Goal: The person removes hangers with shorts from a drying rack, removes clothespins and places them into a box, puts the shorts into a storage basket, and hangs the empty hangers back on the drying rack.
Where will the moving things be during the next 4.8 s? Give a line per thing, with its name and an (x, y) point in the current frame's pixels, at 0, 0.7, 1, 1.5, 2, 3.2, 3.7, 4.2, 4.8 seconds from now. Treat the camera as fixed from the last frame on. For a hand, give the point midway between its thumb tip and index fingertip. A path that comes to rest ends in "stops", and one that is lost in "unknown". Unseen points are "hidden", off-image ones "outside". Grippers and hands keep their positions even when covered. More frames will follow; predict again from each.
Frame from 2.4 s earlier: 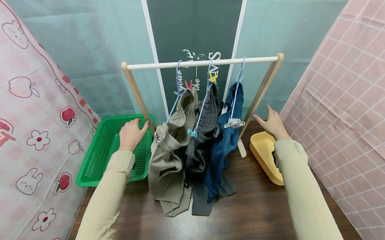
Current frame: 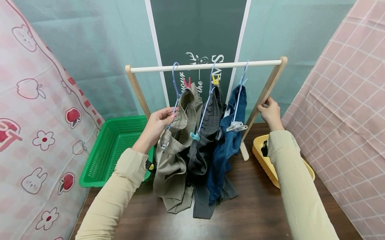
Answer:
khaki shorts: (175, 151) (174, 136) (173, 137) (165, 138) (157, 139) (115, 133) (110, 130) (92, 113) (75, 112)
light blue hanger: (177, 101) (167, 100) (165, 102) (149, 109) (124, 120) (39, 135) (37, 124) (12, 107) (14, 122)
red clothespin: (188, 83) (179, 76) (180, 78) (176, 82) (160, 87) (55, 83) (48, 76) (12, 53) hidden
pale gray clothespin: (165, 144) (156, 148) (148, 151) hidden hidden (72, 182) (76, 174) (72, 155) (59, 151)
left hand: (179, 111) (169, 112) (165, 118) (147, 123) (123, 133) (52, 151) (53, 139) (38, 120) (16, 118)

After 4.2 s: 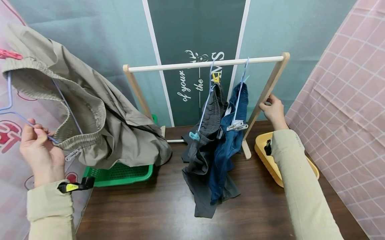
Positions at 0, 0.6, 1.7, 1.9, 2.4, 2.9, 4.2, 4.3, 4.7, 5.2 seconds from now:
khaki shorts: (91, 113) (74, 113) (97, 134) (101, 138) (109, 144) (109, 148) (122, 152) stops
light blue hanger: (11, 109) (13, 124) (47, 122) (55, 126) (60, 137) (57, 144) (98, 134) (99, 134) (100, 134) (104, 136)
red clothespin: (10, 55) hidden (70, 78) (86, 88) (102, 108) (100, 116) (143, 122) (143, 122) (145, 124) (148, 126)
pale gray clothespin: (73, 155) (60, 152) hidden hidden hidden hidden (59, 163) (59, 163) stops
left hand: (37, 122) (15, 120) (51, 135) (55, 139) (57, 148) (56, 151) (92, 141) (92, 141) (95, 140) (96, 142)

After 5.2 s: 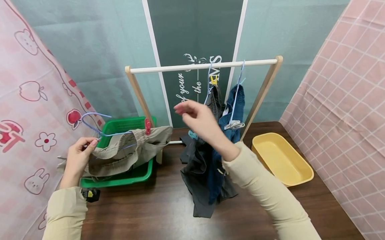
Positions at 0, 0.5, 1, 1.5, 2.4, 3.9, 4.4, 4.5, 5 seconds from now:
khaki shorts: (125, 153) (122, 153) (122, 154) (123, 154) (122, 154) (117, 148) stops
light blue hanger: (105, 135) (107, 136) (109, 138) (111, 137) (106, 136) (77, 139) stops
red clothespin: (148, 126) (150, 128) (153, 131) (156, 133) (160, 129) (168, 97) (208, 73) (217, 70) (287, 77)
pale gray clothespin: (62, 159) (64, 157) (66, 156) (68, 154) (65, 157) (48, 178) (50, 182) stops
left hand: (97, 141) (100, 141) (103, 142) (105, 142) (98, 141) (71, 147) stops
right hand: (183, 111) (157, 127) (157, 125) (157, 132) (162, 127) (173, 90) (217, 67) (226, 64) (299, 74)

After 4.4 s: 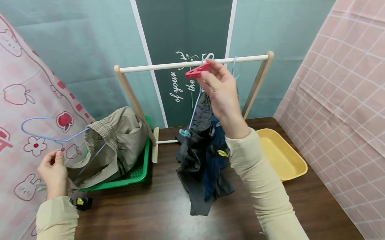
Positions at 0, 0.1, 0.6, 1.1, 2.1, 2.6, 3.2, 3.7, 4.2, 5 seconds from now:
light blue hanger: (64, 141) (63, 141) (65, 142) (68, 141) (72, 142) (73, 141) (74, 142) (72, 143) (68, 146) (78, 147)
red clothespin: (198, 71) (206, 68) (276, 73) (279, 121) (264, 157) (265, 158) stops
left hand: (60, 151) (59, 151) (61, 152) (64, 151) (68, 151) (69, 150) (69, 151) (67, 152) (63, 154) (71, 154)
right hand: (207, 64) (216, 62) (289, 70) (292, 120) (274, 163) unknown

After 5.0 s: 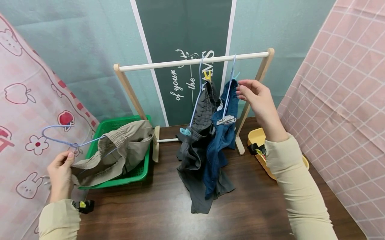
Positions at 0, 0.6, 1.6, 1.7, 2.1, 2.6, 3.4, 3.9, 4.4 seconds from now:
khaki shorts: (114, 153) (118, 155) (119, 156) (119, 156) (118, 158) (118, 154) (118, 154) (115, 157) (108, 161)
light blue hanger: (78, 146) (86, 143) (106, 141) (108, 142) (113, 141) (122, 133) (124, 133) (122, 134) (107, 134)
pale gray clothespin: (46, 179) (50, 174) (61, 162) (62, 161) (68, 157) (77, 139) (74, 143) (72, 150) (52, 157)
left hand: (71, 153) (79, 149) (98, 147) (99, 146) (105, 144) (71, 137) (73, 148) (65, 157) (46, 164)
right hand: (242, 84) (175, 125) (149, 141) (146, 142) (145, 144) (152, 141) (155, 139) stops

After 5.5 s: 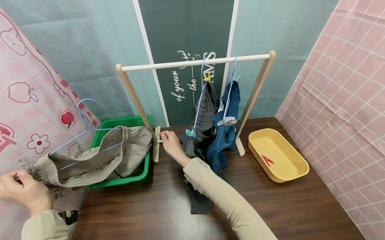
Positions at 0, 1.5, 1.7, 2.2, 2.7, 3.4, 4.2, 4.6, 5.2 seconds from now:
khaki shorts: (96, 162) (114, 159) (118, 159) (121, 164) (122, 164) (121, 165) (122, 164) (117, 159) (115, 158)
light blue hanger: (87, 131) (127, 123) (131, 123) (138, 124) (137, 126) (138, 127) (138, 126) (138, 120) (128, 126)
pale gray clothespin: (25, 165) (95, 143) (103, 144) (116, 145) (117, 150) (119, 150) (120, 148) (128, 132) (135, 113)
left hand: (19, 175) (88, 150) (99, 151) (111, 156) (114, 161) (113, 162) (113, 157) (99, 153) (93, 150)
right hand: (163, 134) (129, 139) (127, 140) (123, 141) (120, 144) (124, 147) (127, 146) (135, 132) (142, 113)

